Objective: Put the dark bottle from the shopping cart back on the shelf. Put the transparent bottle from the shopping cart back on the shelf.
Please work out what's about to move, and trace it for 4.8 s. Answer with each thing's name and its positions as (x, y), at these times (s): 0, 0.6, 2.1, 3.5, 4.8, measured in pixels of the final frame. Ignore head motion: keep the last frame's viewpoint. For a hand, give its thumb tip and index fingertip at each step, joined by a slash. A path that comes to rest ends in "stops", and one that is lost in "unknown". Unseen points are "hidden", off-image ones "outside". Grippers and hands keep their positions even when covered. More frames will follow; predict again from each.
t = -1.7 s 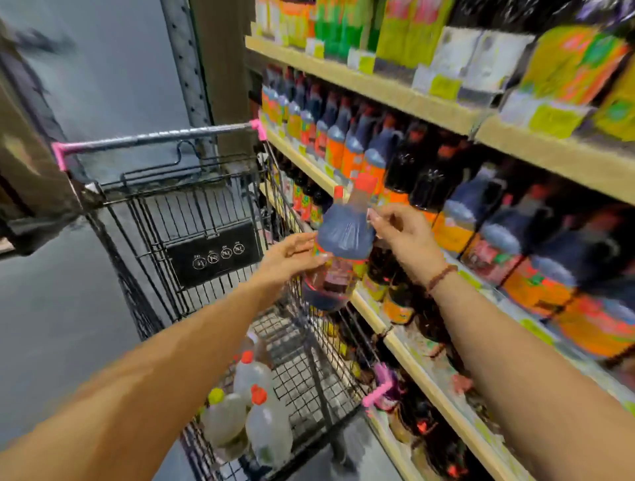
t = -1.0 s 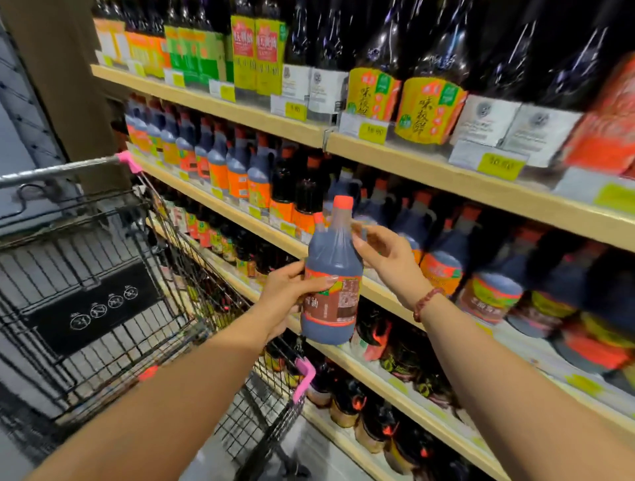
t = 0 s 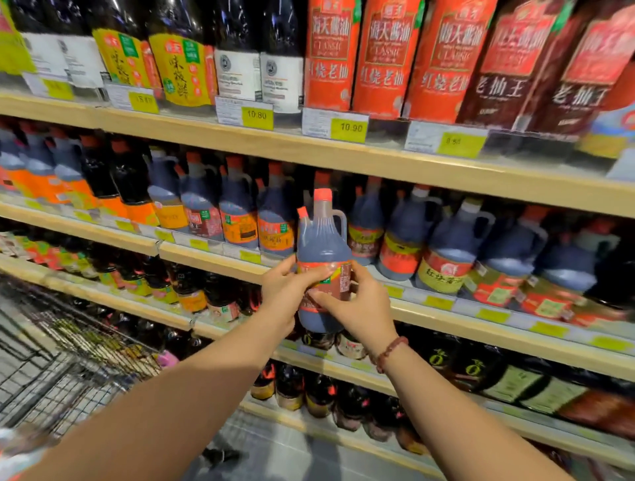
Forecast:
dark soy sauce jug with red cap: (323, 268) (371, 240) (366, 229) (363, 231) hidden
left hand: (334, 270)/(323, 255) (371, 226)/(364, 216) (361, 232)/(346, 216) (351, 236)/(344, 225) outside
right hand: (310, 293)/(328, 269) (357, 256)/(376, 237) (356, 248)/(376, 227) (369, 232)/(383, 219) (95, 340)/(110, 313)

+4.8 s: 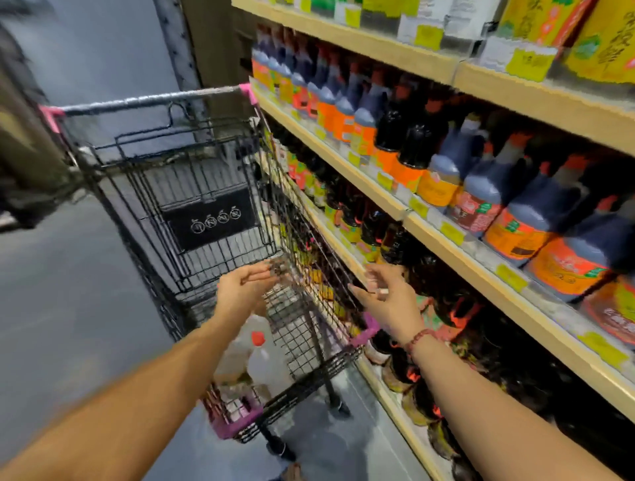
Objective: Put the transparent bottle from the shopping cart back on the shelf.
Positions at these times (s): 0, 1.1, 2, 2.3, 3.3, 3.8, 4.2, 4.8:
clear white vinegar jug with red cap and green label: (266, 365) (248, 347) (274, 221) (303, 150) (537, 286) outside hidden hidden
left hand: (275, 283)/(272, 273) (235, 343)/(236, 337) (270, 235)/(259, 212) (311, 169)/(315, 153) (549, 277)/(542, 265) outside unknown
right hand: (352, 282)/(363, 263) (249, 342)/(255, 338) (293, 176)/(292, 163) (322, 77)/(316, 69) (528, 308)/(547, 295) outside unknown

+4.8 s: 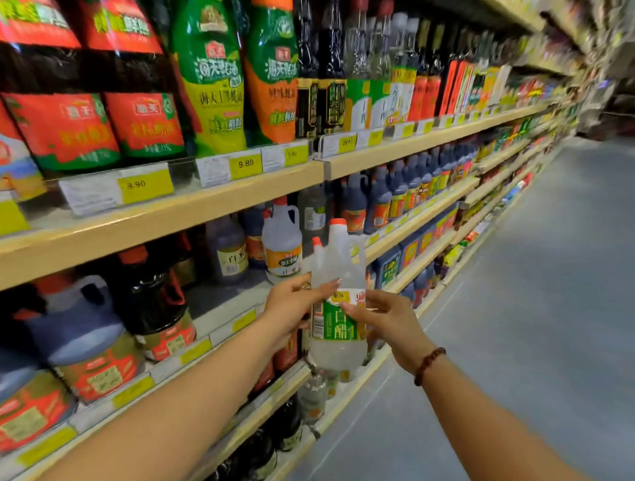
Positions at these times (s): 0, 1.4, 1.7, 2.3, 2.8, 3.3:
clear white vinegar jug with red cap and green label: (338, 300) (327, 218) (319, 218) (291, 210) (291, 211) (300, 215)
left hand: (341, 282)/(335, 279) (336, 216)/(317, 220) (323, 222)/(321, 232) (300, 213)/(281, 216) (300, 215)/(282, 215) (314, 228)/(302, 226)
right hand: (343, 304)/(344, 295) (335, 229)/(326, 219) (326, 230)/(319, 217) (299, 225)/(294, 217) (300, 222)/(298, 218) (318, 233)/(312, 225)

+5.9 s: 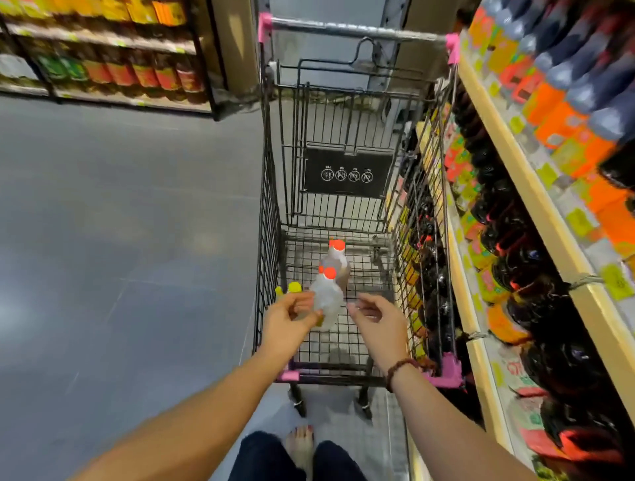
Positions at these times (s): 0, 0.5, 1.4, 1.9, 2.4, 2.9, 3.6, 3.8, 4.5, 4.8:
clear white vinegar jug with red cap and green label: (325, 298) (327, 295) (379, 263) (465, 290) outside hidden hidden hidden hidden hidden
left hand: (317, 315)/(313, 299) (324, 302)/(320, 292) (366, 265)/(356, 243) (464, 295)/(477, 268) outside unknown
right hand: (348, 307)/(355, 296) (330, 295)/(333, 294) (410, 232)/(407, 243) (585, 241)/(556, 259) outside unknown

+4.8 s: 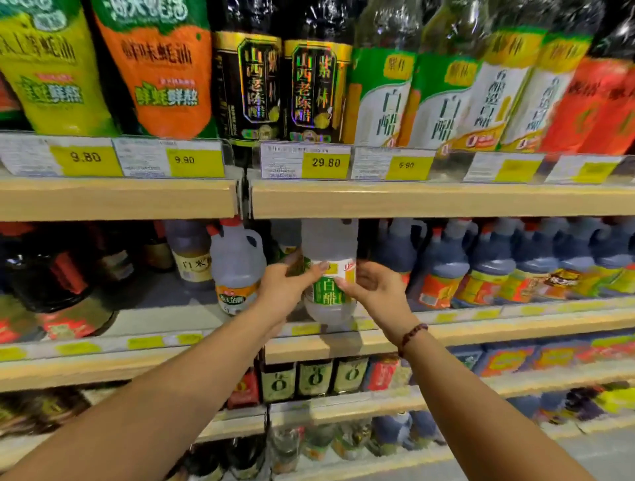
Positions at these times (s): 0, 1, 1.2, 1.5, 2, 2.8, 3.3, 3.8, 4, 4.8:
clear white vinegar jug with red cap and green label: (329, 268) (304, 264) (299, 261) stops
left hand: (326, 262)/(321, 252) (301, 282)/(289, 270) (293, 283)/(272, 267) (290, 284)/(269, 270) (279, 304)/(264, 290) outside unknown
right hand: (337, 278)/(339, 268) (302, 289)/(315, 272) (297, 285)/(308, 268) (295, 284)/(307, 269) (308, 303)/(319, 285) outside unknown

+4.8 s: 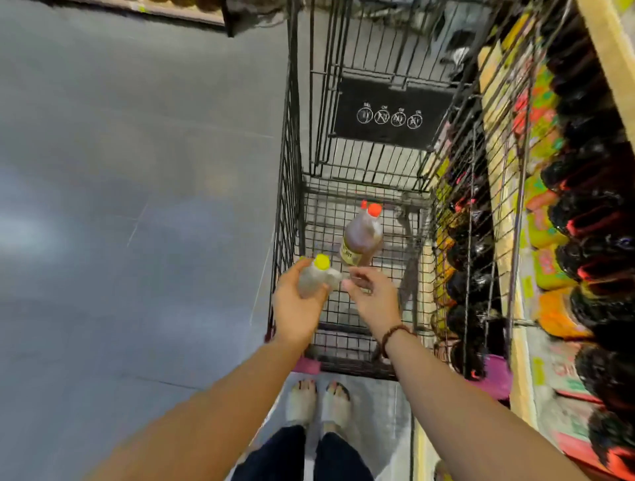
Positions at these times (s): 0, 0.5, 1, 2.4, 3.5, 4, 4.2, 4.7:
clear vinegar jug with yellow cap: (315, 281) (314, 281) (376, 274) outside hidden hidden hidden hidden
left hand: (324, 284)/(308, 259) (329, 271)/(305, 248) (361, 267)/(354, 247) outside unknown
right hand: (341, 281)/(347, 271) (330, 277)/(329, 284) (412, 245)/(406, 255) outside unknown

